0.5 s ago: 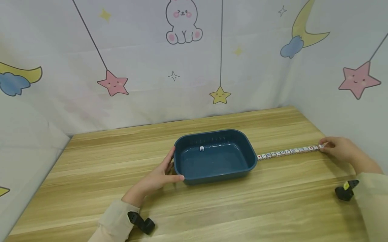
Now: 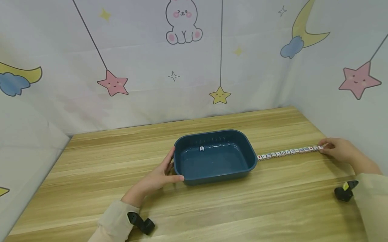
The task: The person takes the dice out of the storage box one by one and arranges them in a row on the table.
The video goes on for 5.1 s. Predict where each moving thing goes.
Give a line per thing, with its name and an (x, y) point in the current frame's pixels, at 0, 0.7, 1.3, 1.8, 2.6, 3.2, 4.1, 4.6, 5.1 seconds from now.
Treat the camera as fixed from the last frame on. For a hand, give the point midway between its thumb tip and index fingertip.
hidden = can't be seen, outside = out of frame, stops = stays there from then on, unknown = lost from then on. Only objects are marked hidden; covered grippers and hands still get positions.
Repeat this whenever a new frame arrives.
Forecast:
small white die: (202, 149) (202, 149) (202, 149) (202, 149) (202, 148) (202, 148) (207, 144) (238, 136) (280, 133)
right hand: (314, 147) (313, 138) (259, 126) (215, 141) (199, 148) (199, 149) (203, 144) (234, 138) (275, 133)

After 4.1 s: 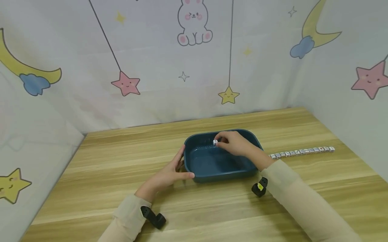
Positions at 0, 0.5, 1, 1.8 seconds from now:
small white die: (215, 143) (247, 136) (290, 133) (336, 138)
right hand: (212, 142) (243, 137) (284, 133) (329, 137)

